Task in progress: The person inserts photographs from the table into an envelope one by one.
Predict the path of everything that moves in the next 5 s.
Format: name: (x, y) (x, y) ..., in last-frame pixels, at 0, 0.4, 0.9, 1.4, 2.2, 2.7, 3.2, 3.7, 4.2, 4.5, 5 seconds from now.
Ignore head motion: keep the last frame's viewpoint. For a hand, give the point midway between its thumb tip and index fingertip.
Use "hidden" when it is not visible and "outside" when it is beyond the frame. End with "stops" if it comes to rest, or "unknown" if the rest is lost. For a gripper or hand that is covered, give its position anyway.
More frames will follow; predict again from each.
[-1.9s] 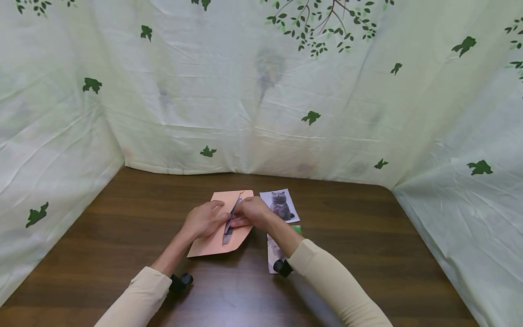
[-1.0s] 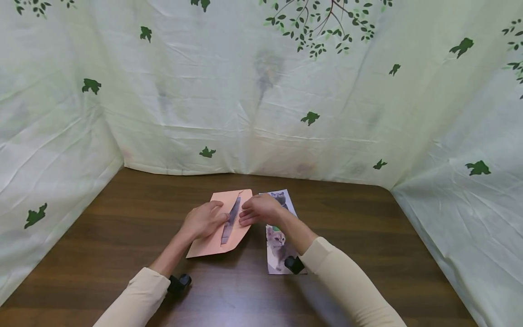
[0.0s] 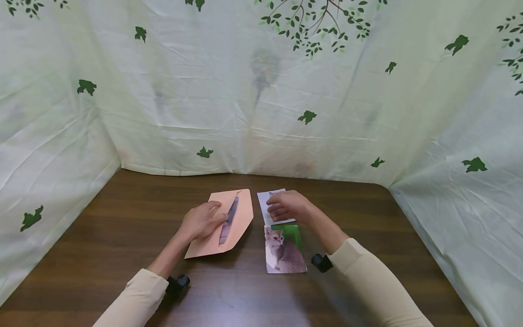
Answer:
right hand: (261, 202) (274, 205) (288, 214) (292, 219) (291, 220) (291, 219) (290, 220) (287, 222) (285, 222) (284, 223) (282, 227)

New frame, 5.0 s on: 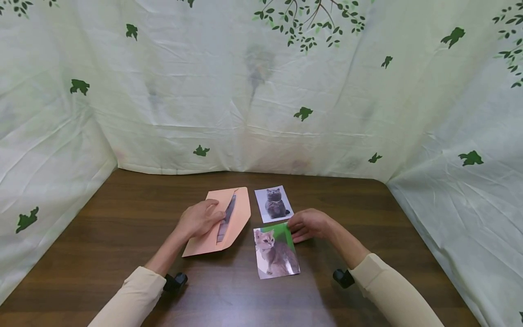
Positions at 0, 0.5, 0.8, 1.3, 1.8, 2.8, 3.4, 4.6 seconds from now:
kitten photo with green background: (275, 251) (276, 249) (278, 245) (280, 237) (279, 223) (262, 212) (251, 217) (239, 218)
right hand: (279, 224) (281, 223) (283, 219) (286, 212) (287, 201) (272, 193) (263, 197) (251, 196)

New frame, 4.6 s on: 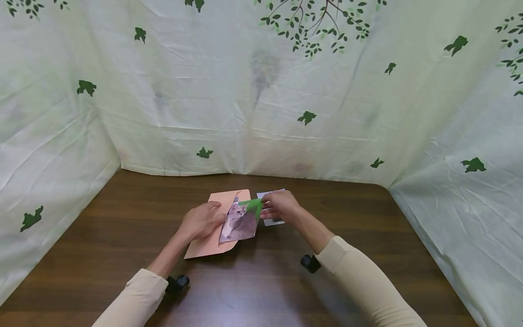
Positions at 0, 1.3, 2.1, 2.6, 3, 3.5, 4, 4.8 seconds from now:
kitten photo with green background: (241, 221) (232, 221) (230, 221) stops
right hand: (254, 198) (238, 198) (232, 202) (230, 202) stops

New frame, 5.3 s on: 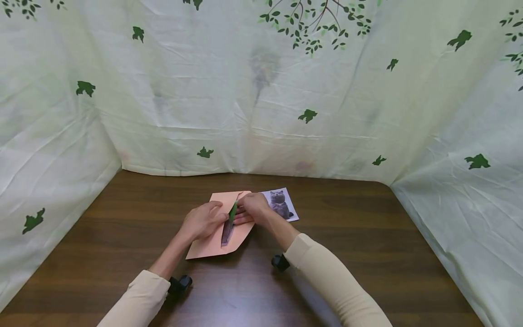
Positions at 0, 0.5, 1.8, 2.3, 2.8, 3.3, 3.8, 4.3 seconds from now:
right hand: (229, 203) (236, 201) (280, 193) (293, 197) (297, 203) (294, 204) (293, 203) (290, 202)

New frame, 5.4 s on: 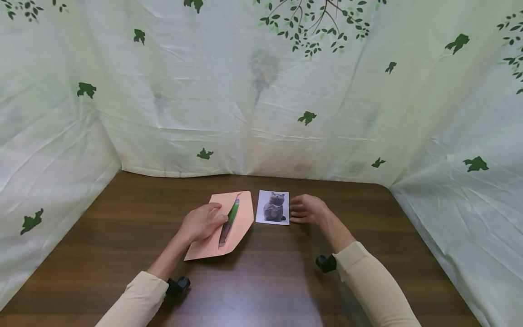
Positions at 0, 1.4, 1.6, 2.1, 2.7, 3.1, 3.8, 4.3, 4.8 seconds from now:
gray cat photo with white background: (273, 207) (272, 207) (272, 207) (270, 208) (268, 208) (264, 209) (263, 209) stops
right hand: (285, 200) (286, 190) (286, 189) (285, 190) (281, 191) (275, 192) (270, 195) (266, 198) (264, 199)

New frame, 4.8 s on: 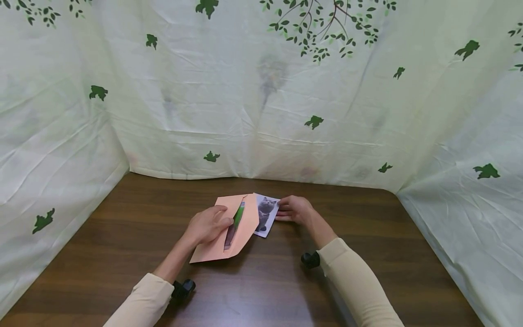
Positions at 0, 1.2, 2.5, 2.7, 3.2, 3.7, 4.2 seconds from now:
gray cat photo with white background: (266, 214) (278, 211) (265, 211) (261, 215) (252, 221) (248, 221) (245, 220)
right hand: (270, 202) (287, 196) (277, 195) (273, 198) (264, 204) (259, 203) (254, 202)

